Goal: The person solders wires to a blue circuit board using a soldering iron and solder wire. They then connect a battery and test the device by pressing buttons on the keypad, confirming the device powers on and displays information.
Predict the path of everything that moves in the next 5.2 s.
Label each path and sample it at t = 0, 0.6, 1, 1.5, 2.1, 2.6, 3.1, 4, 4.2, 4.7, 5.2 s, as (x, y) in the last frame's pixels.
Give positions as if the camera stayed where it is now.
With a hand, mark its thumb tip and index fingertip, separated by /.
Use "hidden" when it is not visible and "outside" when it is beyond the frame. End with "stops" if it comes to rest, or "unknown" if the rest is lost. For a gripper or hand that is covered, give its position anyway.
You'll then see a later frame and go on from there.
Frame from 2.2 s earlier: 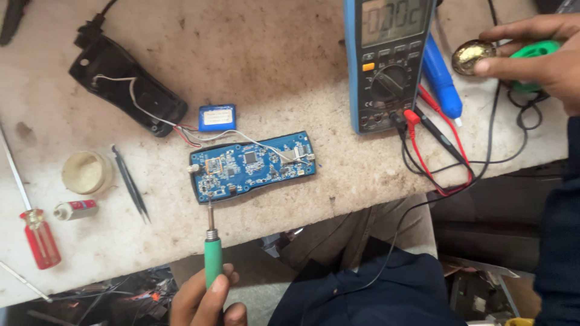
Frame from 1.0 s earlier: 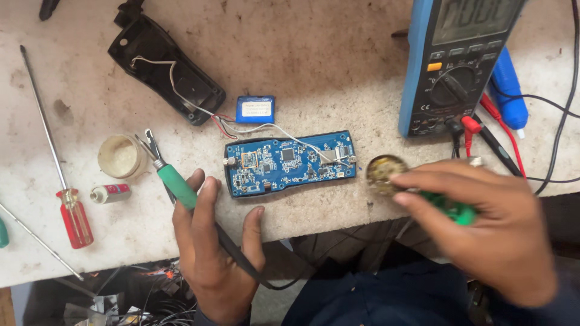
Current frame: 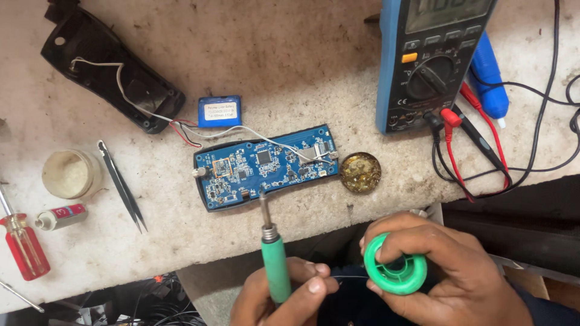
green-handled soldering iron: (275, 267) (260, 259) (241, 261) (239, 261) (143, 218) (161, 202) (166, 206) (180, 220) (181, 216) (198, 217) (205, 211)
green solder wire spool: (395, 264) (467, 201) (431, 180) (452, 186) (419, 207) (388, 220) (357, 201) (335, 206) (342, 204) stops
left hand: (320, 287)/(315, 279) (295, 298)/(290, 277) (286, 300)/(273, 272) (272, 300)/(267, 272) (141, 262)/(116, 238) (159, 236)/(138, 215) (158, 232)/(138, 212) (144, 243)/(147, 219) (147, 239)/(151, 219) (167, 233)/(161, 222) (178, 223)/(169, 213)
right hand: (379, 295)/(383, 259) (423, 207)/(449, 186) (392, 179)/(423, 166) (407, 188)/(436, 170) (367, 200)/(407, 182) (350, 219)/(376, 207) (317, 197)/(348, 176) (299, 195)/(327, 184) (306, 193)/(332, 184) stops

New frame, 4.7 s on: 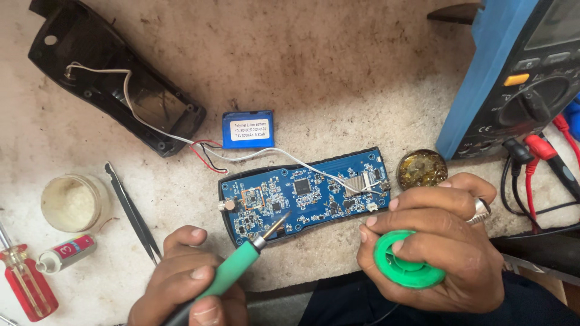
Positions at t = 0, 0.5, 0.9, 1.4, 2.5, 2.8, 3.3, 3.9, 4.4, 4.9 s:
green-handled soldering iron: (232, 269) (242, 263) (258, 255) (269, 246) (272, 246) (257, 254) (269, 254) (268, 263) (256, 268) (250, 300)
green solder wire spool: (409, 260) (408, 261) (404, 258) (393, 252) (397, 255) (400, 256) (397, 254) (392, 252) (403, 298) (424, 270)
blue circuit board in black housing: (304, 197) (304, 197) (304, 197) (304, 197) (304, 197) (304, 197) (304, 197) (304, 197) (290, 199) (276, 202)
left hand: (199, 297)/(189, 276) (212, 284)/(199, 267) (239, 269)/(224, 255) (260, 263)/(242, 248) (261, 262)/(243, 249) (241, 268)/(225, 254) (258, 273)/(240, 256) (263, 286)/(240, 275) (259, 318)/(237, 283) (254, 325)/(232, 308)
right hand: (361, 237)/(404, 247) (361, 233)/(403, 245) (358, 234)/(396, 252) (353, 227)/(387, 242) (355, 231)/(391, 247) (356, 228)/(396, 243) (355, 230)/(392, 244) (354, 229)/(387, 243) (353, 262)/(407, 285) (356, 266)/(395, 265)

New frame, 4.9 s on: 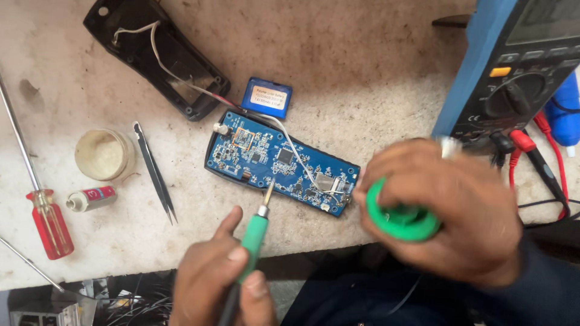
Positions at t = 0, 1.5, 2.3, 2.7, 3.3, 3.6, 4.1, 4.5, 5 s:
green-handled soldering iron: (252, 243) (212, 188) (240, 241) (250, 244) (243, 242) (250, 237) stops
green solder wire spool: (402, 211) (381, 229) (383, 225) (366, 217) (364, 230) (350, 218) stops
blue circuit board in black housing: (283, 164) (289, 178) stops
blue battery pack: (267, 98) (290, 80) stops
black plastic back cover: (157, 53) (176, 60) stops
left hand: (254, 265)/(237, 246) (247, 216)/(223, 181) (236, 256)/(220, 238) (250, 257)/(235, 241) (242, 250)/(227, 237) (248, 244)/(232, 231) (250, 243)/(234, 228) stops
right hand: (347, 213)/(378, 202) (332, 226)/(359, 214) (335, 215)/(375, 202) (322, 210)/(356, 190) (326, 229)/(335, 211) (321, 223)/(330, 198) (318, 209)/(329, 193) stops

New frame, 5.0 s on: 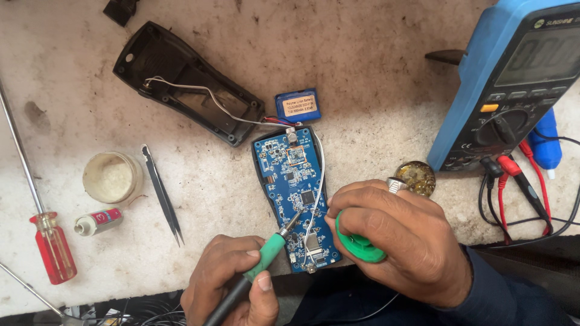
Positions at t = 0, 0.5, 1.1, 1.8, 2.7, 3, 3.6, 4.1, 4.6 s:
green-handled soldering iron: (265, 256) (264, 256) (252, 260) (219, 239) (219, 233) (225, 233) (227, 212) (240, 211) (238, 175)
green solder wire spool: (360, 237) (365, 237) (387, 245) (387, 248) (378, 238) (375, 237) (373, 237) (398, 224) (384, 184)
left hand: (265, 265)/(249, 249) (266, 265)/(249, 250) (250, 270)/(234, 252) (217, 256)/(200, 232) (208, 242)/(200, 229) (214, 241)/(205, 229) (214, 223)/(206, 211) (235, 218)/(220, 205) (217, 168)/(218, 159)
right hand: (326, 231)/(340, 219) (328, 227)/(347, 219) (338, 233)/(374, 228) (336, 231)/(382, 229) (331, 223)/(374, 217) (331, 222)/(371, 220) (334, 213)/(370, 221) (348, 210)/(385, 212) (344, 171)/(370, 168)

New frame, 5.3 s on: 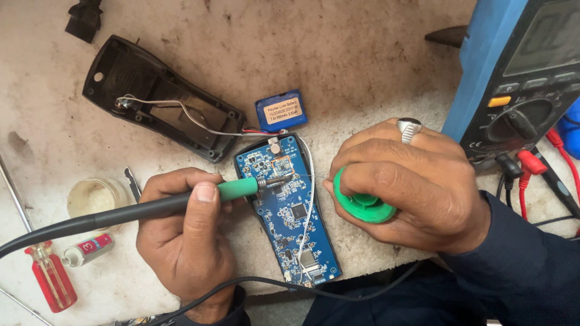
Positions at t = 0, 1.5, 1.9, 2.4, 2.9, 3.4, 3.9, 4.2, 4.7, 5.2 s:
green-handled soldering iron: (225, 191) (226, 191) (230, 233) (239, 227) (240, 226) (241, 226) (241, 235) (248, 229) (252, 225) (256, 231)
left hand: (205, 185)/(206, 177) (201, 191)/(203, 183) (225, 240)/(205, 225) (240, 238)/(221, 219) (242, 235)/(222, 218) (241, 234)/(222, 217) (238, 242)/(217, 224) (247, 236)/(231, 221) (249, 235)/(235, 222) (258, 240)/(238, 229)

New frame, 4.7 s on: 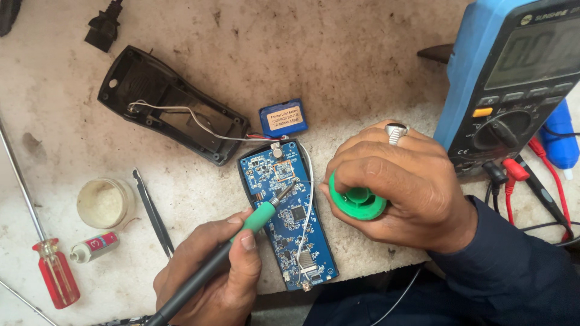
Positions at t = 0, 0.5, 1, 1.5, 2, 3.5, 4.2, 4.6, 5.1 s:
green-handled soldering iron: (253, 225) (257, 229) (259, 230) (262, 233) (263, 232) (206, 232) (232, 182) (180, 253) (214, 238)
green solder wire spool: (358, 195) (355, 196) (354, 196) (354, 197) (355, 197) (377, 199) outside outside outside
blue circuit board in black housing: (287, 214) (287, 214) (287, 214) (287, 214) (287, 214) (287, 214) (297, 229) (306, 234) (294, 227)
left hand: (250, 234)/(237, 221) (259, 238)/(240, 228) (261, 239)/(242, 227) (264, 240)/(241, 229) (265, 241)/(242, 231) (246, 252)/(234, 228) (252, 220)/(253, 182) (248, 261)/(205, 235) (277, 285)/(243, 248)
right hand: (320, 187)/(341, 184) (318, 188)/(336, 183) (317, 189)/(335, 182) (318, 188)/(336, 183) (317, 189)/(336, 183) (330, 196)/(361, 188) outside outside outside

